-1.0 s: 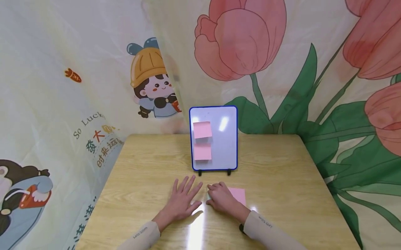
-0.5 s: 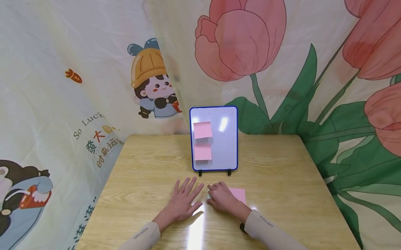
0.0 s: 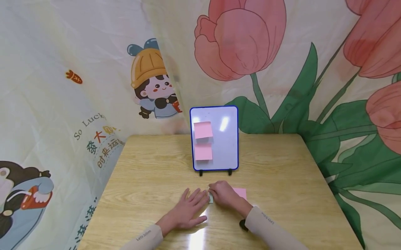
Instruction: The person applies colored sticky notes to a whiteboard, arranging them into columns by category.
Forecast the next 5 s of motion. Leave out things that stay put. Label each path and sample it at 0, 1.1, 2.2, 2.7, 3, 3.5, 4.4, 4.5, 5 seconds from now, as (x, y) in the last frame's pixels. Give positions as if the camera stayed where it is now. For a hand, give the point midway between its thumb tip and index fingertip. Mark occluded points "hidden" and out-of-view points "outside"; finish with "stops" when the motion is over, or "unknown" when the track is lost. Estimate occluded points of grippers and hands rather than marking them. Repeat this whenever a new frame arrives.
narrow pale green sticky note: (211, 197) (212, 183) (217, 176) (223, 166) (227, 151) (224, 124) (224, 127) stops
left hand: (206, 208) (211, 211) (211, 210) (211, 202) (209, 191) (215, 174) (222, 132) (223, 131) (225, 130)
right hand: (208, 193) (211, 179) (217, 172) (222, 163) (225, 148) (226, 123) (223, 131) stops

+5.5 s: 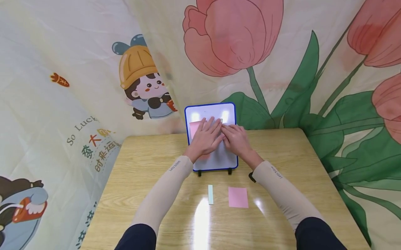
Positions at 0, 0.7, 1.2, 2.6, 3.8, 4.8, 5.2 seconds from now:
right hand: (220, 131) (222, 129) (223, 135) (225, 137) (223, 135) (232, 144) (234, 168)

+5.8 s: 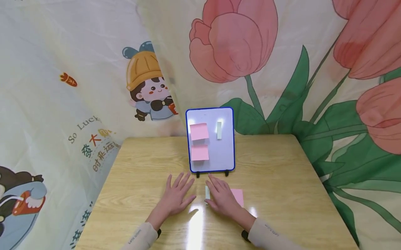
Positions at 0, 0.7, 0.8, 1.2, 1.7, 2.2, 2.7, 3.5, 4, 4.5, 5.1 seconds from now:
narrow pale green sticky note: (207, 194) (207, 194) (207, 194) (207, 195) (207, 194) (208, 195) (208, 194) (208, 191) (208, 186) (209, 182) (219, 160)
left hand: (193, 188) (196, 195) (196, 195) (196, 195) (197, 196) (204, 206) (207, 207) unknown
right hand: (204, 192) (202, 201) (203, 200) (205, 202) (206, 201) (205, 196) (204, 196) (206, 186) (207, 181) (208, 177) (219, 160)

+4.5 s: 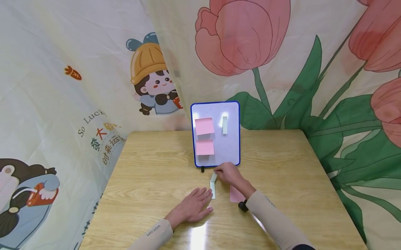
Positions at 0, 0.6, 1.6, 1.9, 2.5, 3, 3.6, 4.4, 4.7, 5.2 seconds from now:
narrow pale green sticky note: (214, 178) (224, 156) (227, 142) (226, 145) (227, 147) stops
left hand: (211, 202) (211, 198) (216, 171) (220, 161) (227, 153) stops
right hand: (213, 172) (225, 156) (226, 147) (225, 150) (226, 152) (225, 152) (228, 152) (229, 150) (228, 151) (230, 156)

